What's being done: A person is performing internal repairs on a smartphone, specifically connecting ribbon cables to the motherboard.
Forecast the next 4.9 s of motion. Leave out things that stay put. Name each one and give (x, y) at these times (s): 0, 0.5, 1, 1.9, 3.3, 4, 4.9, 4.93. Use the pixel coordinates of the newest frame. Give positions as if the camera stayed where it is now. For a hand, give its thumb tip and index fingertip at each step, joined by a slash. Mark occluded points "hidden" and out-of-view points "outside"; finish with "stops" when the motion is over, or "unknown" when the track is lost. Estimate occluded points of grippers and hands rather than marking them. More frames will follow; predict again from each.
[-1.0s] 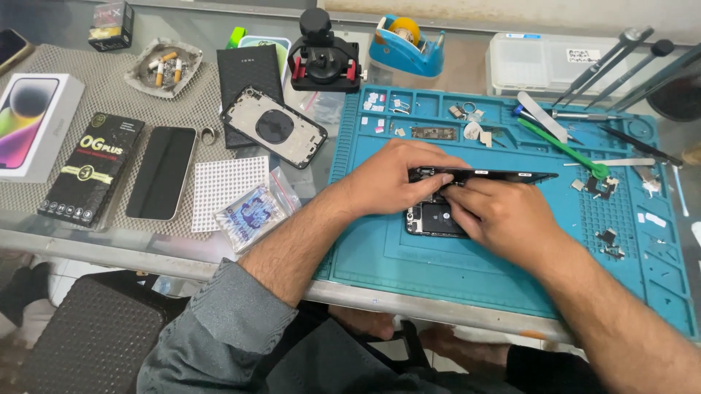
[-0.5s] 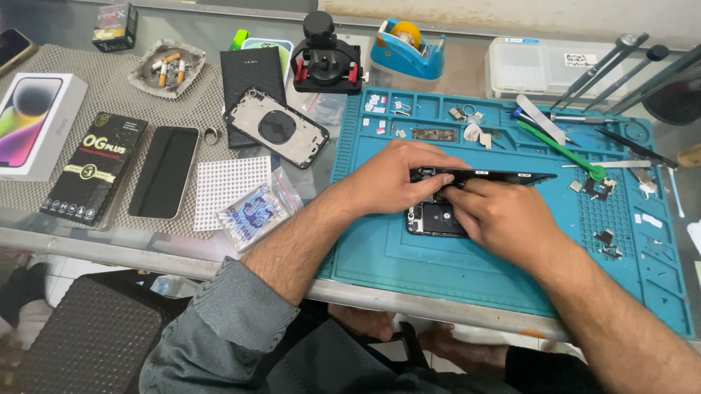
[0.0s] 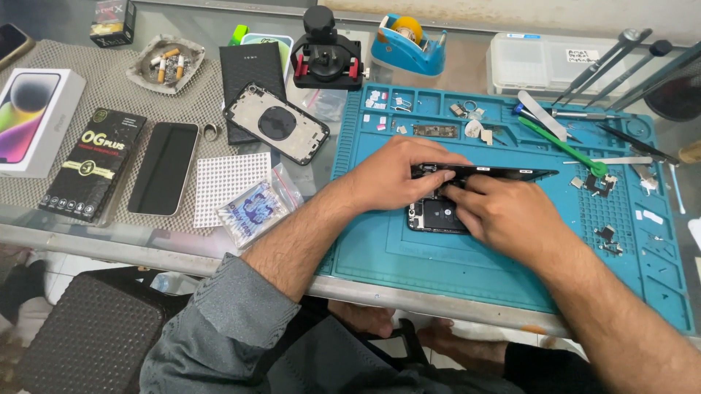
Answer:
right hand: (464, 202)/(448, 193) (457, 198)/(448, 194) (460, 201)/(447, 193) (453, 213)/(448, 203) (461, 191)/(451, 191) (453, 205)/(447, 195) (456, 199)/(450, 194) (455, 199)/(450, 194)

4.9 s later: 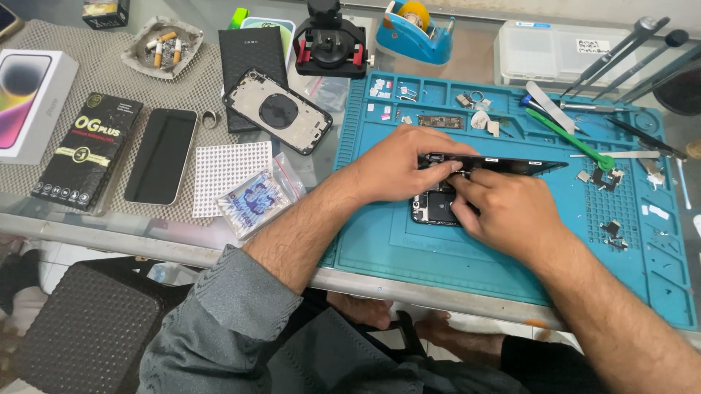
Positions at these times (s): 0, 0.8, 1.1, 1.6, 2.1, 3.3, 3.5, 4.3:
right hand: (461, 191)/(456, 186) (458, 195)/(457, 189) (480, 198)/(468, 177) (471, 202)/(458, 191) (479, 205)/(462, 191) (536, 207)/(521, 188) (567, 205)/(543, 199) (528, 218)/(520, 207)

